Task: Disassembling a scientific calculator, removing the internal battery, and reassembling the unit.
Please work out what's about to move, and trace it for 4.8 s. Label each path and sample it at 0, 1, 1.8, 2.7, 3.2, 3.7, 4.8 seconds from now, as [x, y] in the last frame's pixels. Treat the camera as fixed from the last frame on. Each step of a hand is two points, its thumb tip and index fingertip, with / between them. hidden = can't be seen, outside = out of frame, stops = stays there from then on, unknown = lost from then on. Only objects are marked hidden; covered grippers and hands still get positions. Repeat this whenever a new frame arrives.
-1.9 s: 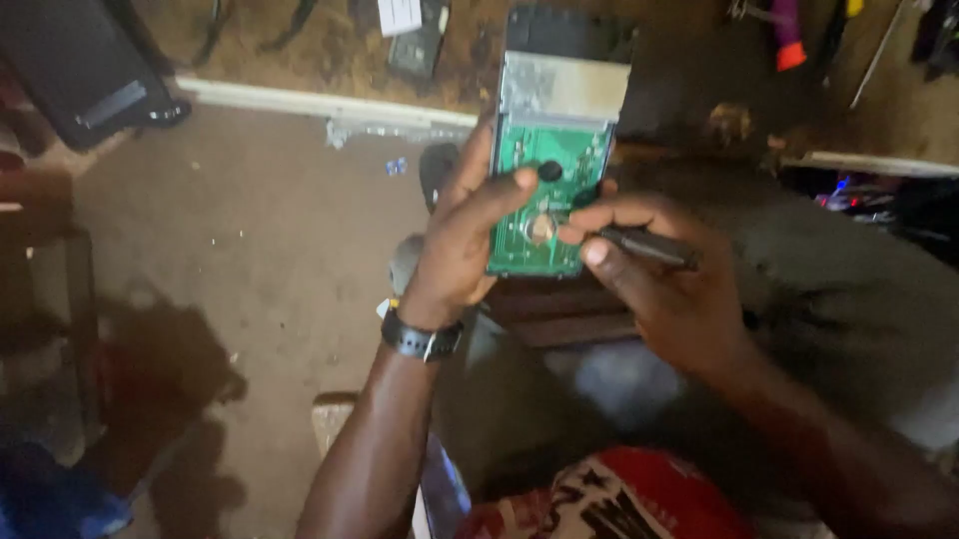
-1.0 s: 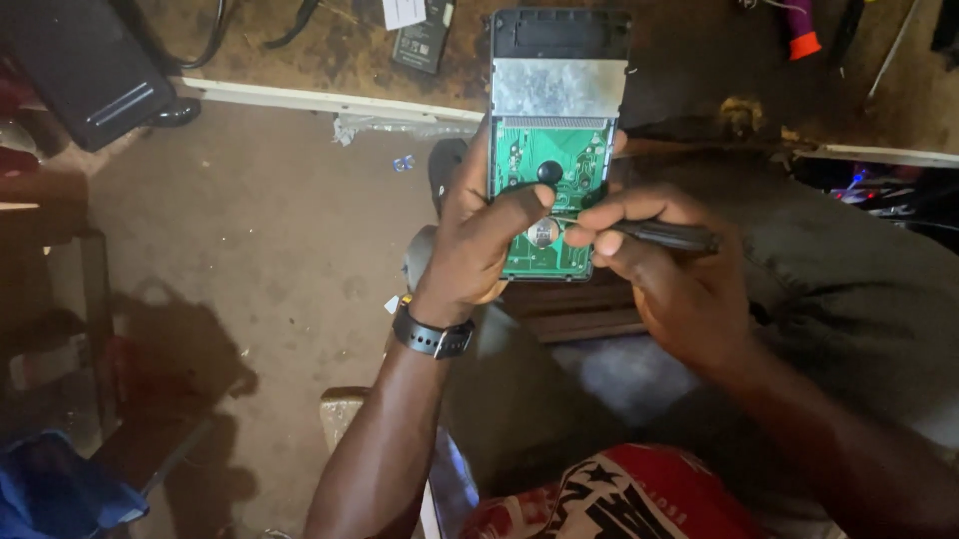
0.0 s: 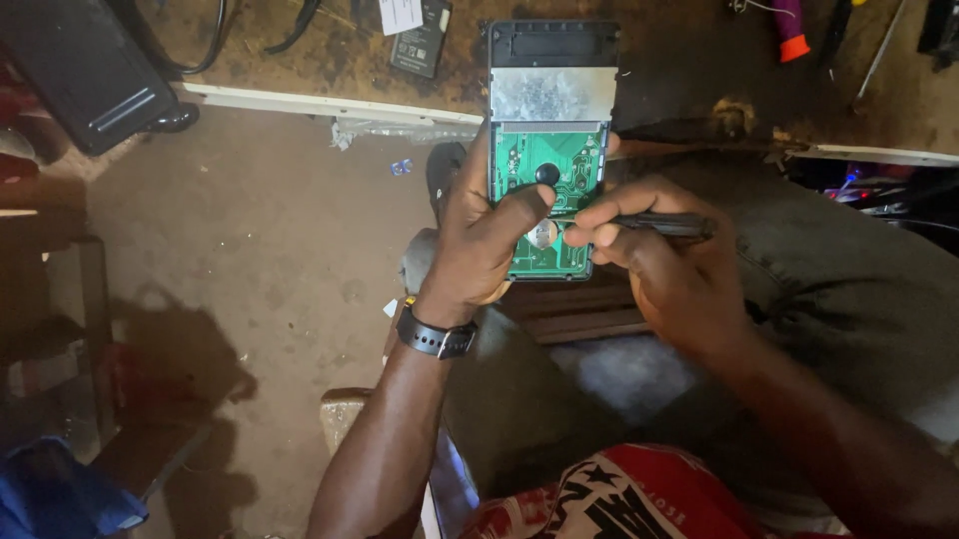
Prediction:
opened calculator with green circuit board: [550, 153] [559, 157] [560, 159] [562, 157] [513, 136] stops
small black screwdriver: [647, 223] [648, 200] [649, 203] [641, 198] [648, 202] [633, 198] [600, 197]
silver coin cell battery: [542, 234] [545, 239] [544, 242] [543, 242] [527, 218] [525, 214] hidden
left hand: [550, 184]/[542, 115] [555, 205]/[523, 109] [553, 208]/[525, 107] [557, 202]/[540, 111] [526, 173]/[501, 96] [519, 170]/[484, 103] [528, 176]/[483, 105]
right hand: [603, 226]/[586, 219] [614, 216]/[622, 205] [616, 215]/[622, 208] [617, 214]/[614, 203] [614, 215]/[622, 200] [599, 208]/[607, 193] [543, 226]/[548, 199]

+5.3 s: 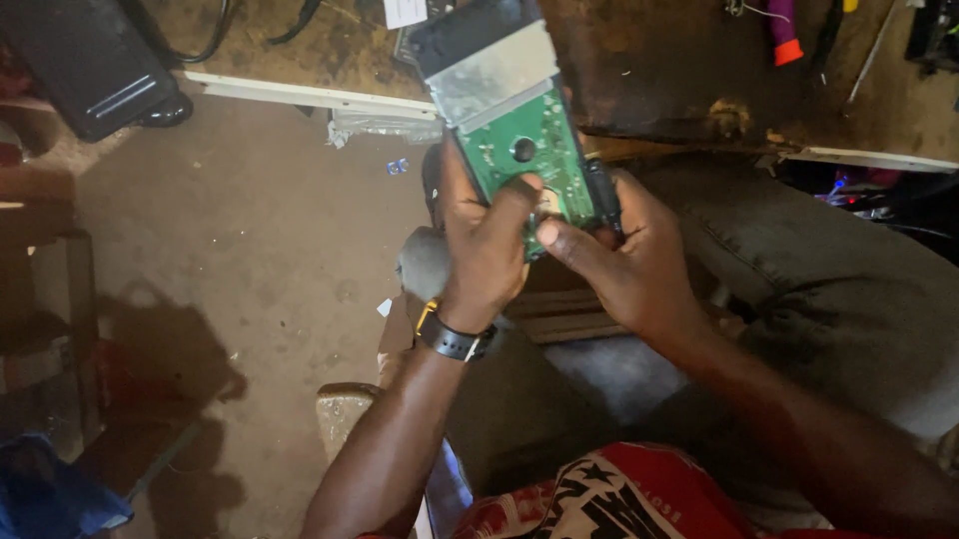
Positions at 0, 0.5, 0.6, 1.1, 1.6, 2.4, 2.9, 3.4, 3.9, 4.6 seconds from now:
opened calculator with green circuit board: [514, 127] [509, 127] [500, 124] [483, 121] [451, 104] [459, 123] [454, 119] [456, 118] [441, 118] [449, 120]
small black screwdriver: [602, 195] [599, 197] [606, 190] [642, 162] [611, 90] [647, 45] [679, 3] stops
silver coin cell battery: hidden [561, 217] [554, 214] [593, 175] [563, 66] [563, 66] [563, 66] [554, 84] [557, 125] [621, 70]
left hand: [532, 178]/[492, 109] [525, 173]/[480, 100] [521, 170]/[482, 91] [504, 165]/[462, 98] [472, 154]/[398, 84] [390, 133]/[481, 62] [402, 128]/[464, 71] [411, 130]/[462, 65] [402, 129]/[454, 64] [409, 130]/[467, 72]
right hand: [545, 226]/[553, 201] [552, 224]/[557, 206] [551, 231]/[582, 200] [596, 173]/[621, 171] [585, 98]/[599, 92] [740, 50]/[736, 40] [578, 94]/[572, 43] [563, 82]/[571, 73] [588, 127]/[574, 100] [668, 55]/[582, 31]

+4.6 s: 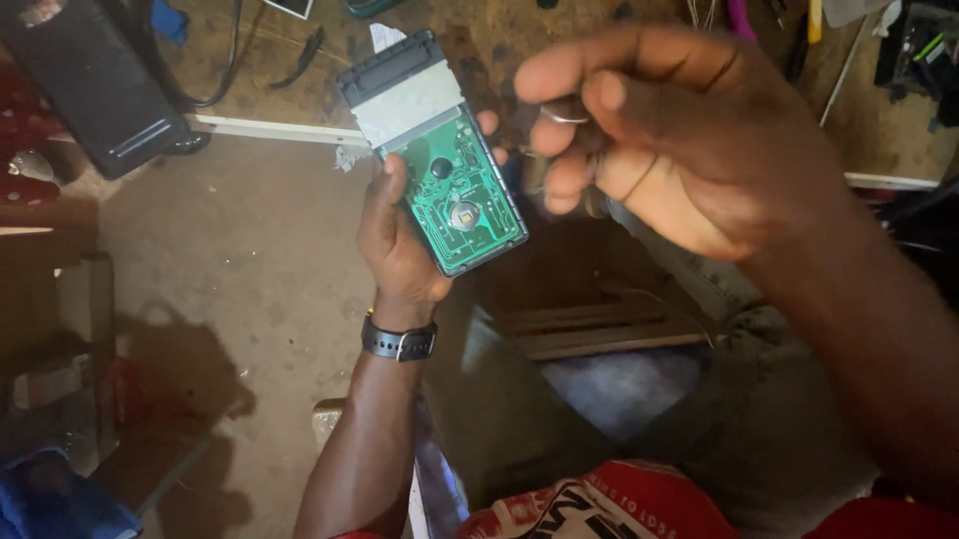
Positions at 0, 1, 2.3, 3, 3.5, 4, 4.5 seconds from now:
silver coin cell battery: [565, 112] [428, 286] [435, 283] [449, 278] [489, 233] [488, 252] [484, 230]
left hand: [393, 162]/[449, 107] [395, 156]/[448, 108] [398, 156]/[457, 112] [402, 163]/[469, 237] [440, 230]/[477, 262] [419, 159]/[452, 104] [418, 155]/[434, 101]
right hand: [601, 101]/[531, 79] [467, 267]/[404, 262] [471, 265]/[417, 260] [463, 278]/[425, 260] [506, 222]/[475, 238] [509, 243]/[483, 232] [499, 229]/[476, 214]

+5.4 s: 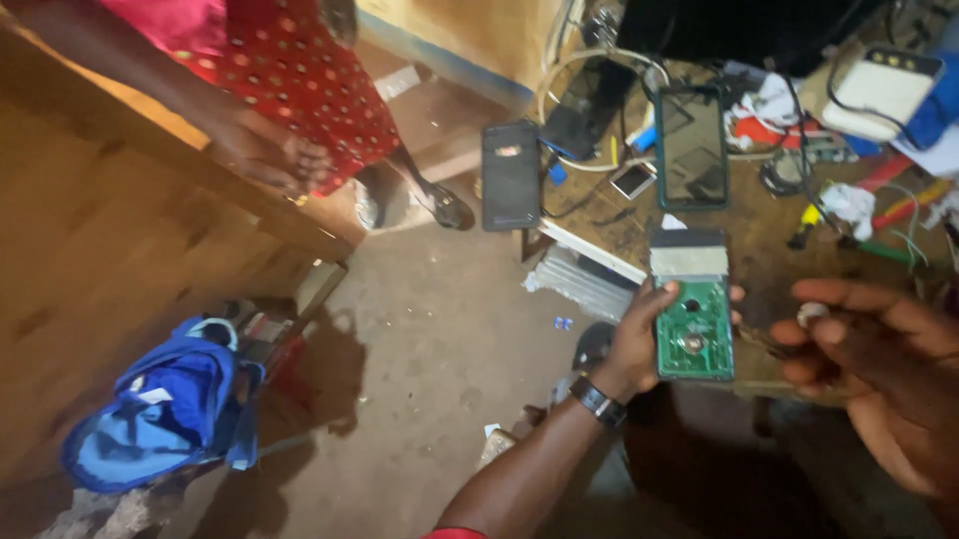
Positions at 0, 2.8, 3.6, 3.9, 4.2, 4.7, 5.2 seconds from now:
opened calculator with green circuit board: [692, 301] [719, 319] [747, 358] [736, 342] [737, 342] [692, 292] [691, 287]
silver coin cell battery: [812, 314] [812, 527] [948, 520] [937, 416] [854, 376] [895, 378] [853, 416]
left hand: [678, 288]/[712, 264] [712, 304]/[738, 288] [740, 344]/[754, 312] [733, 331]/[747, 309] [734, 330]/[754, 310] [637, 270]/[717, 264] [630, 268]/[701, 249]
right hand: [825, 331]/[807, 289] [835, 524]/[790, 471] outside/[871, 457] [943, 455]/outside [874, 400]/[844, 370] [925, 375]/[895, 360] [859, 420]/[847, 387]

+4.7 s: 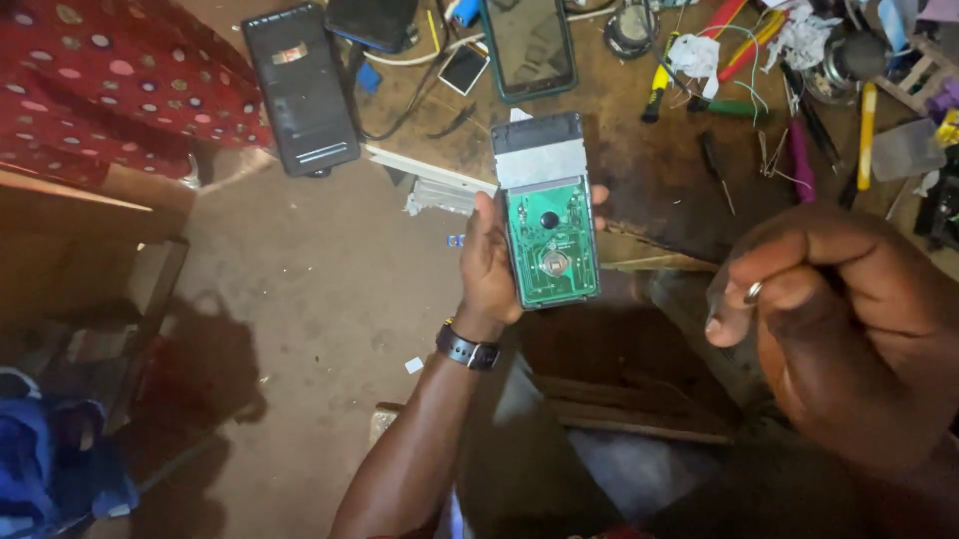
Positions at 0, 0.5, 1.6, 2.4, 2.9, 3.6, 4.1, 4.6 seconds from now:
silver coin cell battery: [754, 290] [715, 332] hidden hidden hidden hidden hidden hidden
left hand: [481, 198]/[569, 168] [470, 198]/[549, 154] [532, 249]/[532, 206] [544, 261]/[530, 205] [552, 261]/[541, 204] [577, 251]/[587, 213] stops
right hand: [783, 286]/[752, 265] [721, 335]/[708, 299] [583, 314]/[588, 302] [567, 288]/[560, 276] [570, 291]/[564, 282] [571, 304]/[567, 275] stops

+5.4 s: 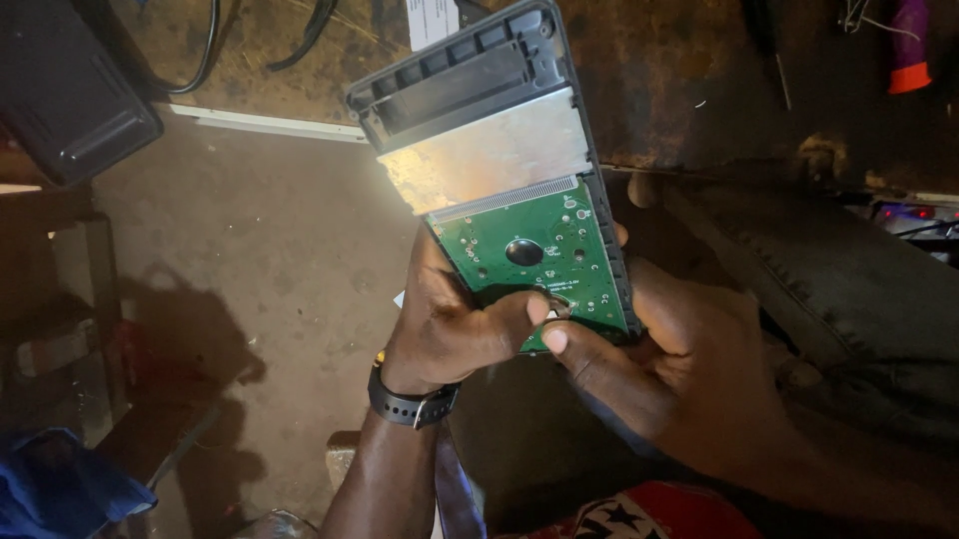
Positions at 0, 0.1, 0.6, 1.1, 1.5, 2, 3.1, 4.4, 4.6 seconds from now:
opened calculator with green circuit board: [505, 195] [505, 194] [507, 195] [507, 195] [510, 194] [519, 190] [532, 193] [508, 164] [509, 164]
left hand: [544, 310]/[556, 185] [544, 311]/[553, 191] [551, 314]/[566, 191] [546, 306]/[553, 187] [547, 316]/[550, 200] [527, 299]/[499, 167] [519, 293]/[523, 161] [541, 278]/[504, 150] [551, 274]/[522, 155]
right hand: [554, 330]/[541, 292] [556, 331]/[546, 281] [554, 331]/[542, 282] [558, 332]/[550, 289] [559, 329]/[547, 279] [572, 314]/[548, 295] [577, 295]/[582, 322] [581, 300]/[631, 302] [580, 302]/[608, 292]

